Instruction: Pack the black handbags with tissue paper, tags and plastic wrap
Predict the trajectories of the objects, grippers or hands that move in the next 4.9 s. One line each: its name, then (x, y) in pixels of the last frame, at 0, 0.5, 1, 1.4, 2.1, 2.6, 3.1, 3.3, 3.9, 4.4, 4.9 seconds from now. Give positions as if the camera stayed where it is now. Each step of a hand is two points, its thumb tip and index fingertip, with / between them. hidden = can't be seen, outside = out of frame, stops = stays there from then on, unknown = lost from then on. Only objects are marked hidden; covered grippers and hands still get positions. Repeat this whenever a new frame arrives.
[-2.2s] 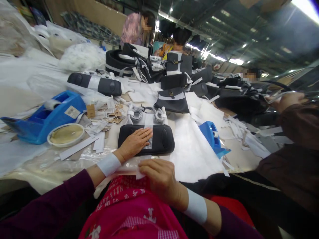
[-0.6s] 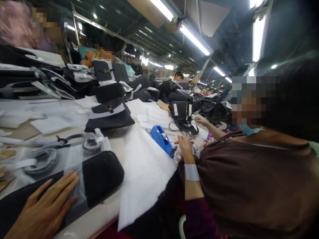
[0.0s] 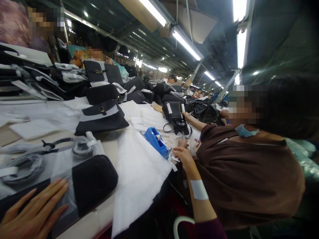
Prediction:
black handbag with wrapped straps: (60, 189) (60, 189) (60, 189) (60, 189) (60, 189) (60, 189) (60, 189) (60, 189) (60, 189) (60, 189) (54, 202)
right hand: (170, 149)/(171, 151) (159, 158)/(159, 162) (55, 176)/(58, 180) (54, 174)/(53, 173) (128, 131)/(126, 130) (167, 143)/(167, 140) (171, 157)/(173, 160) (160, 148)/(160, 153) (47, 174)/(54, 178) (53, 173)/(53, 166) (91, 149)/(103, 139)

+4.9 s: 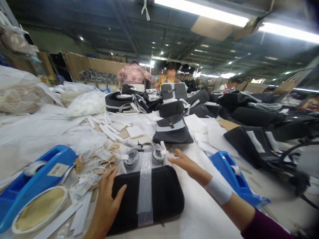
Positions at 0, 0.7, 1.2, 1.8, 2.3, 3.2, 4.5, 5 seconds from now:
black handbag with wrapped straps: (146, 193) (145, 192) (147, 195) (127, 164) (83, 122) (85, 129) stops
black handbag with gold buckle: (172, 130) (172, 130) (172, 130) (172, 130) (172, 130) (174, 131) (168, 131) (146, 209)
clear plastic wrap strip: (146, 191) (145, 192) (145, 195) (124, 161) (83, 119) hidden (80, 130) (80, 130)
left hand: (123, 183)/(119, 168) (127, 181)/(129, 175) (125, 187)/(122, 169) (102, 153)/(99, 141) unknown
right hand: (167, 157)/(173, 149) (164, 172)/(167, 173) (169, 178)/(161, 169) (150, 149)/(149, 141) (101, 113)/(103, 114) (175, 136)/(173, 138) unknown

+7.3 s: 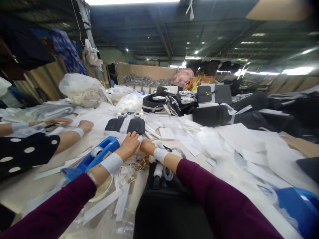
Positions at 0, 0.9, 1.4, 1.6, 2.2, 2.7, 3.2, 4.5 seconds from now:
paper hang tag with string: (140, 141) (150, 169) (167, 150) (176, 142) (217, 142) (183, 153) (183, 151) (189, 150)
left hand: (136, 144)/(138, 148) (149, 129)/(146, 133) (185, 126)/(179, 129) (200, 119)/(194, 121) (187, 138)/(187, 138) (179, 156)/(179, 154) (178, 154)/(179, 155) (190, 148)/(192, 143)

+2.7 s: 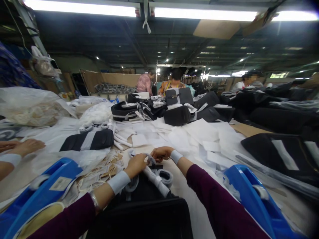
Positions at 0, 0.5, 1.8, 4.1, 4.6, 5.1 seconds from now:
black handbag with gold buckle: (142, 212) (142, 212) (142, 212) (138, 194) (143, 179) (139, 199)
left hand: (147, 163)/(148, 161) (143, 162)/(144, 163) (150, 154)/(153, 147) unknown
right hand: (153, 162)/(151, 163) (153, 157)/(152, 157) (151, 159)/(152, 158) (175, 173)/(170, 171) (162, 200)/(163, 180) (185, 216)/(173, 198)

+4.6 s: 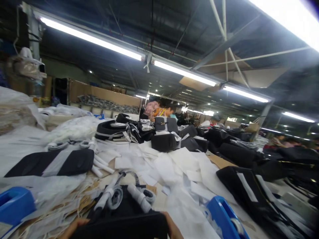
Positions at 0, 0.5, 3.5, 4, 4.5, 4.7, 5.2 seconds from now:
black handbag with gold buckle: (122, 220) outside hidden hidden hidden hidden hidden
white tissue paper sheet: hidden hidden (176, 155) (174, 142) outside outside outside
right hand: outside/(151, 218) outside (183, 155)/(182, 155) (194, 147)/(189, 144) outside outside outside/(170, 231)

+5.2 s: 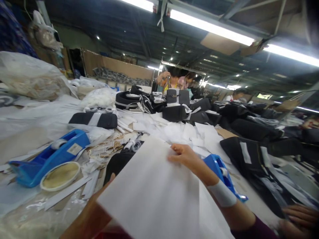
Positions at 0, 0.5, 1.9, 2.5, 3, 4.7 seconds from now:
black handbag with gold buckle: (118, 164) (118, 164) (118, 164) (118, 164) (118, 164) (123, 148)
white tissue paper sheet: (157, 189) (157, 174) (183, 156) (180, 159) (173, 157) hidden
left hand: (125, 180)/(135, 179) (165, 196)/(172, 190) (159, 141)/(161, 142) (163, 144)/(164, 145) (134, 137)/(130, 139) (130, 141)/(132, 145)
right hand: (169, 158)/(170, 156) (171, 190)/(169, 169) (179, 152)/(169, 143) (172, 157)/(165, 156) (169, 153)/(163, 151) (138, 153)/(131, 155)

